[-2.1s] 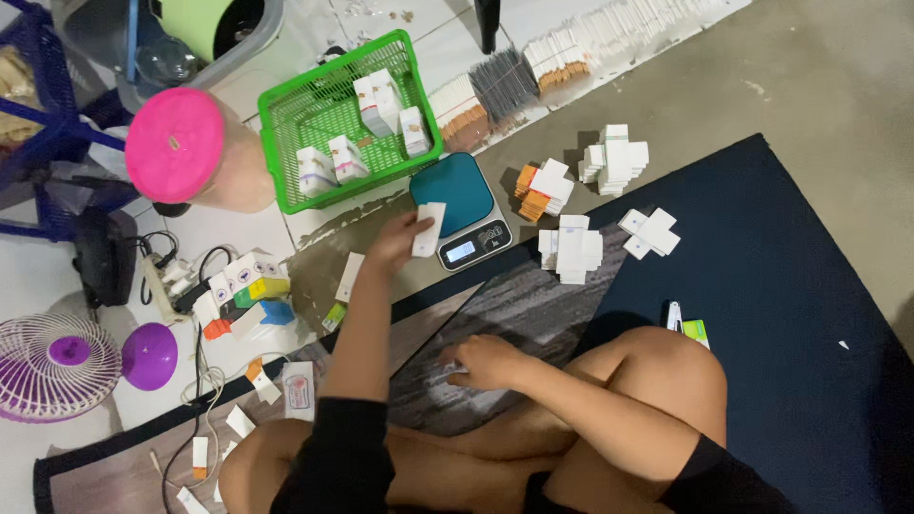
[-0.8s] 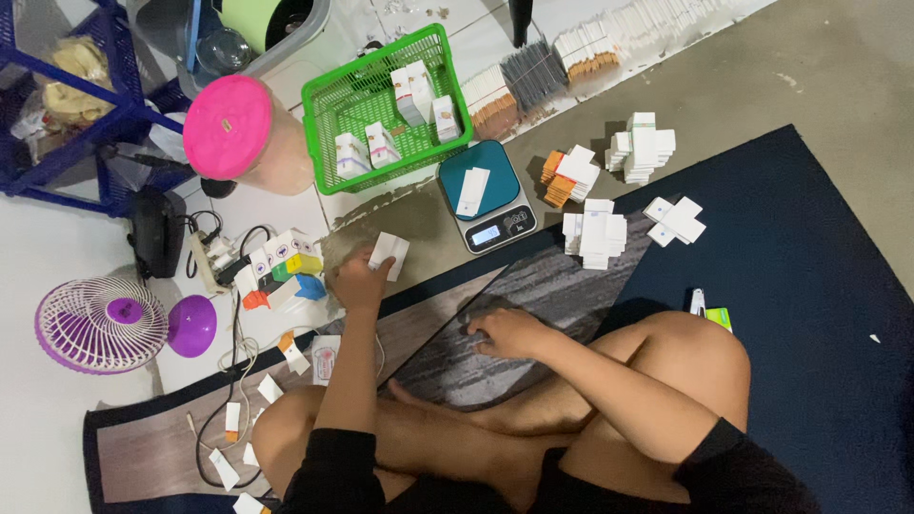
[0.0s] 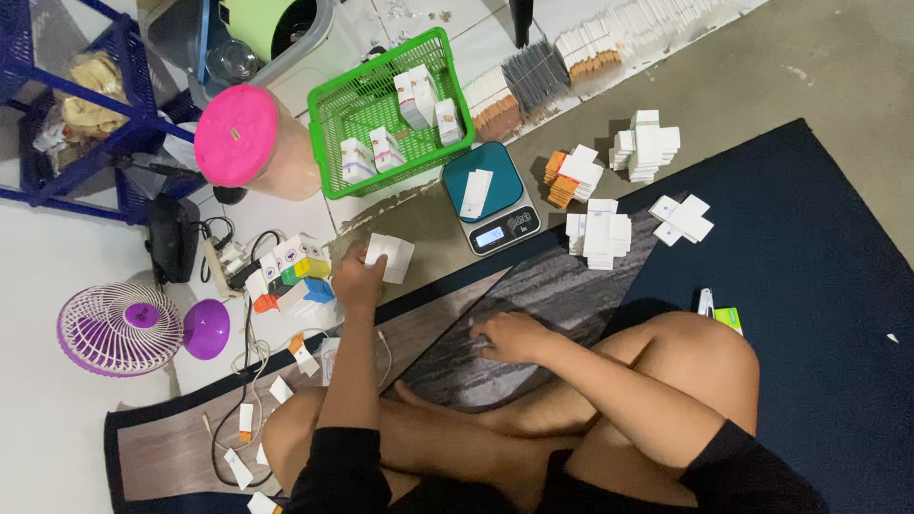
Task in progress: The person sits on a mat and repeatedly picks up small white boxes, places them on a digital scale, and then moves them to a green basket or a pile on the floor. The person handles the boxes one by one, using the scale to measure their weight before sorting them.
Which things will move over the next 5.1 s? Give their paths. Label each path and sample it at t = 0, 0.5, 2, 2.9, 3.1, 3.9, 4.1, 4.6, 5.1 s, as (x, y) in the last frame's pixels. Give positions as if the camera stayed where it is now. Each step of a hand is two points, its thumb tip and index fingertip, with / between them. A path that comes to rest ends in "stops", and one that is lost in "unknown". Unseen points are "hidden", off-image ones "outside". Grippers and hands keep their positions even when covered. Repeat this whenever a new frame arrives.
thin bunch of flat white boxes: hidden hidden hidden (386, 254) (387, 253) (411, 211) (456, 184) (480, 184) (480, 184)
left hand: (384, 257)/(366, 252) (383, 259)/(372, 256) (399, 259)/(376, 261) (393, 264)/(375, 264) (393, 260)/(377, 263) (405, 219)/(406, 221) (450, 196)/(452, 208) (453, 211)/(446, 215) (401, 257)/(381, 254)

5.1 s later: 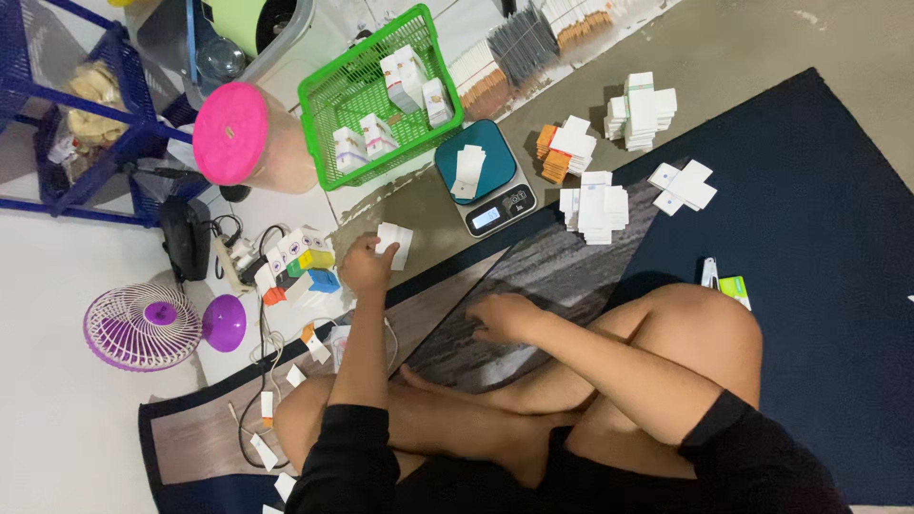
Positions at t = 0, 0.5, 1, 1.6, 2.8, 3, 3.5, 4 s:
flat white box: (386, 238) (386, 240) (386, 241) (358, 232) hidden hidden hidden hidden
left hand: (396, 246)/(377, 244) (389, 243)/(377, 245) (396, 247)/(379, 246) (354, 240)/(357, 246) (393, 242)/(373, 240) (396, 252)/(376, 255) (395, 254)/(378, 254) (430, 204)/(426, 204)

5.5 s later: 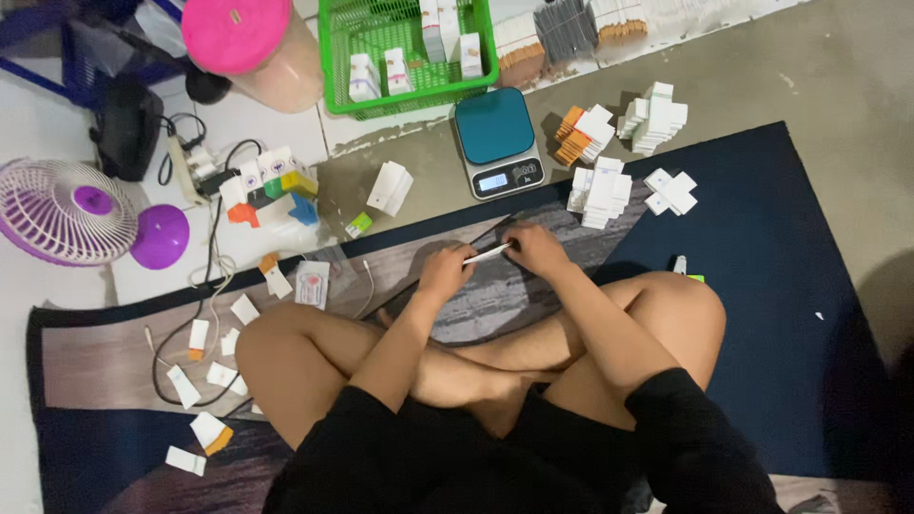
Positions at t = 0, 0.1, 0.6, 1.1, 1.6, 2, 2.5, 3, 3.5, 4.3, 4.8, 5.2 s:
stack of flat white boxes: (487, 254) (485, 255) (480, 254) (476, 255) (477, 254) (481, 251) (481, 251) (481, 250) (466, 245) (520, 232) (639, 233) (673, 192)
left hand: (471, 263)/(474, 257) (471, 264)/(471, 258) (468, 264)/(465, 260) (468, 263)/(466, 264) (469, 262)/(467, 259) (467, 259)/(466, 254) (465, 257)/(465, 253) (463, 254)/(466, 254) (465, 245)/(463, 250) (515, 228)/(505, 241) (656, 292)/(630, 253) (660, 311)/(654, 265)
right hand: (506, 249)/(505, 243) (506, 253)/(503, 244) (497, 256)/(493, 248) (490, 245)/(488, 246) (489, 250)/(488, 247) (493, 254)/(488, 246) (494, 252)/(490, 246) (494, 250)/(492, 245) (482, 246)/(483, 246) (551, 233)/(551, 224) (676, 231)/(678, 220) (701, 177)/(700, 174)

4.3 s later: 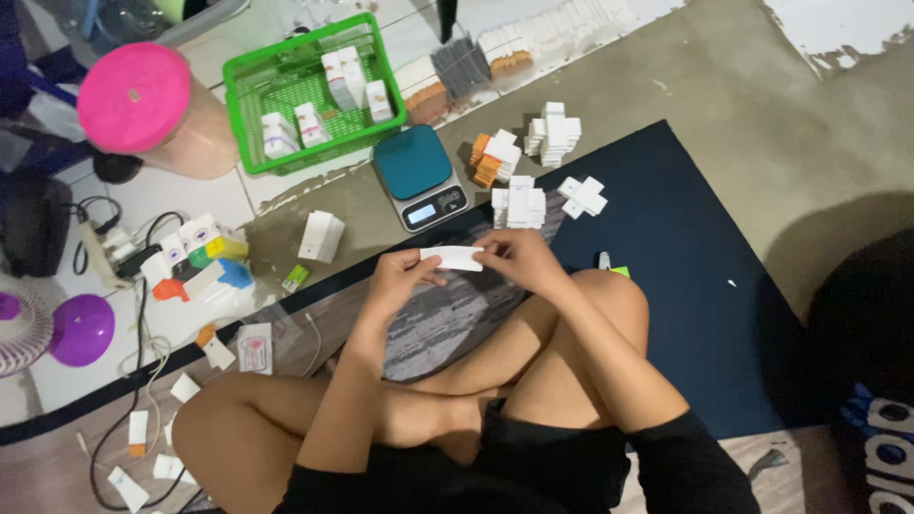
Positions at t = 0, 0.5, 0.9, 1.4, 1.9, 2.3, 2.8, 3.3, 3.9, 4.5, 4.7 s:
stack of flat white boxes: (451, 258) (562, 240) (587, 197) stops
stack of flat white boxes: hidden hidden hidden hidden hidden (320, 233) (322, 216) (413, 166) stops
thin bunch of flat white boxes: hidden hidden hidden hidden hidden hidden hidden hidden (321, 229) (340, 203) (381, 181)
left hand: (442, 256)/(435, 270) (579, 292)/(553, 260) (587, 309)/(574, 268) (582, 302)/(570, 264) (360, 227)/(356, 237) (326, 242)/(309, 251) (334, 219)/(313, 226) (432, 175)/(404, 153) (332, 234)/(303, 241) (356, 210)/(331, 210) (394, 185)/(373, 184)
right hand: (475, 255)/(475, 247) (591, 232)/(591, 222) (605, 179)/(605, 177) (608, 167)/(606, 164) (562, 220)/(555, 214) (451, 304)/(441, 296) (399, 319)/(391, 314) (433, 310)/(427, 300) (431, 314)/(423, 302) (430, 311)/(429, 301) (428, 310)/(431, 304)

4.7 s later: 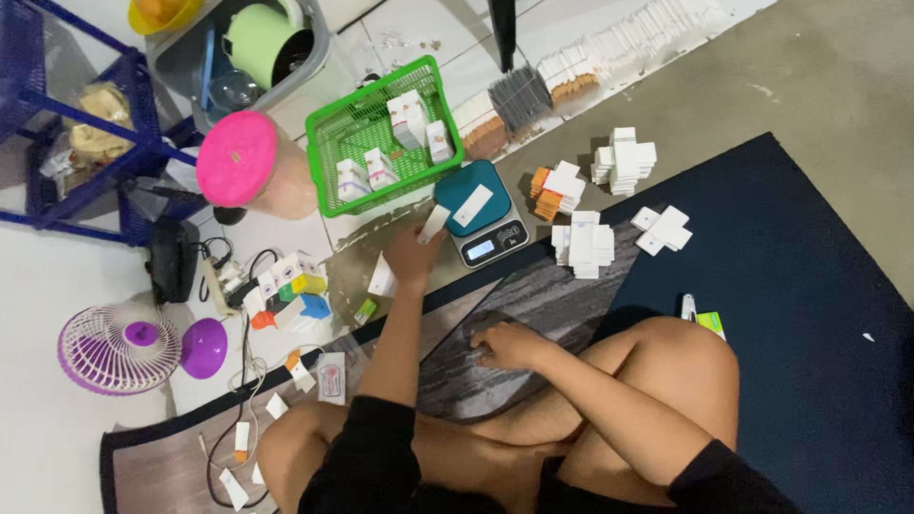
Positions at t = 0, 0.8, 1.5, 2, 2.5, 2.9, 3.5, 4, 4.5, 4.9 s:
thin bunch of flat white boxes: (433, 224) (472, 204) (447, 190) (345, 248) (365, 281) hidden hidden hidden hidden hidden
flat white box: hidden hidden hidden hidden hidden hidden hidden (480, 206) (465, 193) (370, 247)
left hand: (445, 229)/(426, 227) (483, 210)/(460, 201) (459, 196)/(440, 195) (350, 254)/(336, 256) (369, 279)/(356, 285) (377, 278)/(361, 283) (437, 236)/(428, 233) (485, 217)/(474, 214) (459, 196)/(459, 201) (365, 254)/(362, 256)

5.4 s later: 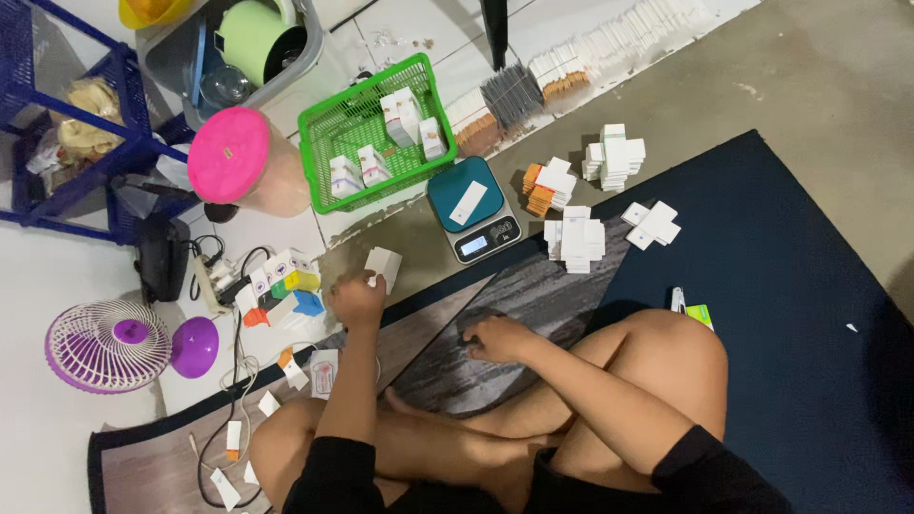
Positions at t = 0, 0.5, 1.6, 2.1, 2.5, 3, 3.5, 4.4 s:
stack of flat white boxes: (468, 203) (468, 203) (468, 203) (468, 203) (468, 203) (468, 203) (468, 203) (476, 266)
flat white box: hidden hidden (475, 204) (456, 195) (383, 233) (378, 266) hidden hidden
left hand: (375, 280)/(370, 277) (467, 219)/(455, 218) (471, 206)/(468, 208) (450, 202)/(448, 204) (377, 242)/(373, 241) (372, 283)/(369, 284) (417, 262)/(415, 256) (462, 272)/(462, 281)
right hand: (469, 351)/(469, 339) (469, 350)/(470, 343) (462, 357)/(465, 342) (470, 357)/(468, 341) (467, 353)/(465, 337) (466, 357)/(466, 344) (464, 357)/(464, 346) (496, 288)/(494, 254)

